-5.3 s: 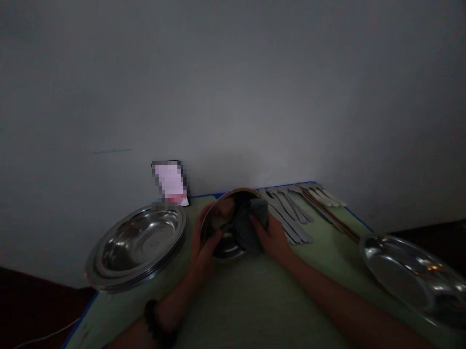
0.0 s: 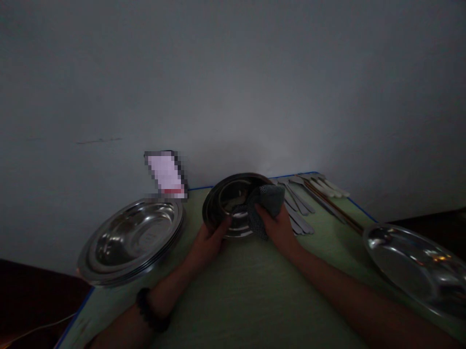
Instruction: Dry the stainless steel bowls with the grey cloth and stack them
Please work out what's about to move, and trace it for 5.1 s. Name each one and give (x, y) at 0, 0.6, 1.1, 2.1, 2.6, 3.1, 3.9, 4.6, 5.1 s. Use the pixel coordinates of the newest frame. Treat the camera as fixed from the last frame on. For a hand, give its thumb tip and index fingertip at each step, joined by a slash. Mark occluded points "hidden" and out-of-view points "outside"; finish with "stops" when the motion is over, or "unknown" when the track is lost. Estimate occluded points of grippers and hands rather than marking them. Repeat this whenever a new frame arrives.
left hand: (233, 217)/(229, 224) (230, 219)/(230, 220) (241, 232)/(240, 217) (224, 212)/(229, 219) (238, 220)/(238, 227) (240, 222)/(239, 221) (238, 221)/(237, 218) unknown
right hand: (255, 204)/(259, 197) (251, 207)/(257, 198) (258, 203)/(255, 204) (259, 202)/(263, 197) (259, 201)/(256, 204) stops

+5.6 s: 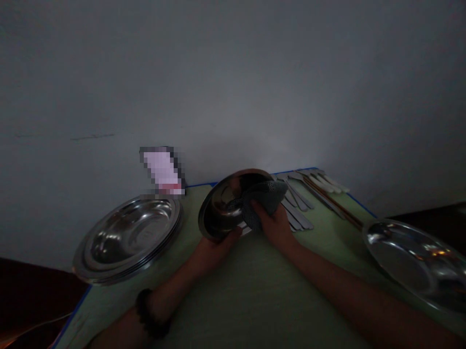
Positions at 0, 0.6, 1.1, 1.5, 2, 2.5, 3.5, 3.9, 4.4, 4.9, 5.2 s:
small stainless steel bowl: (237, 205) (237, 201) (236, 197) (237, 194) (234, 195) (237, 194) (231, 195) (235, 190) (229, 199) (228, 205) (227, 206)
grey cloth: (263, 201) (264, 200) (263, 199) (264, 198) (262, 199) (263, 199) (259, 201) (259, 199) (259, 200) (252, 194) (241, 195)
right hand: (254, 200)/(253, 200) (255, 199)/(250, 200) (253, 199)/(249, 202) (255, 198)/(251, 199) (252, 200)/(248, 202) (256, 197)/(248, 201) (253, 199)/(248, 197) (249, 203)/(250, 197) (251, 201)/(251, 199) (262, 198)/(267, 182) (249, 209)/(249, 189)

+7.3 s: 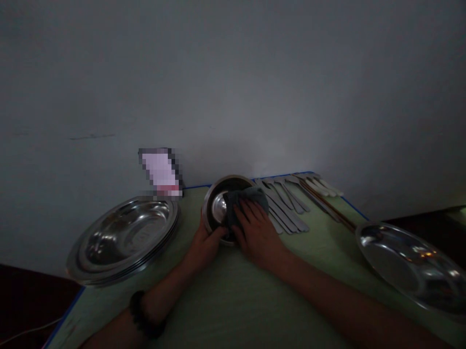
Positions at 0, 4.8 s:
grey cloth: (245, 205) (230, 211)
left hand: (225, 225)/(220, 202) (217, 204)/(222, 197)

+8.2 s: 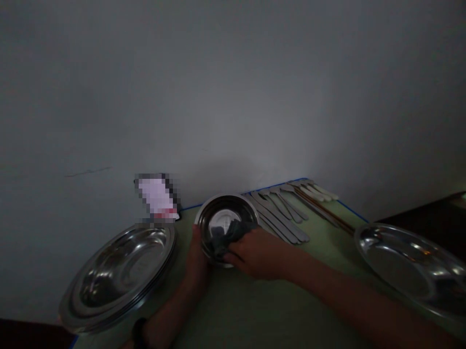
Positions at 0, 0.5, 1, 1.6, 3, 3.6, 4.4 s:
small stainless steel bowl: (227, 229) (230, 232) (233, 231) (237, 229) stops
grey cloth: (232, 237) (247, 215) (223, 233) (224, 242) stops
right hand: (226, 261)/(234, 260) (238, 243)/(236, 223) (220, 247)/(217, 223) (221, 265)/(210, 236) stops

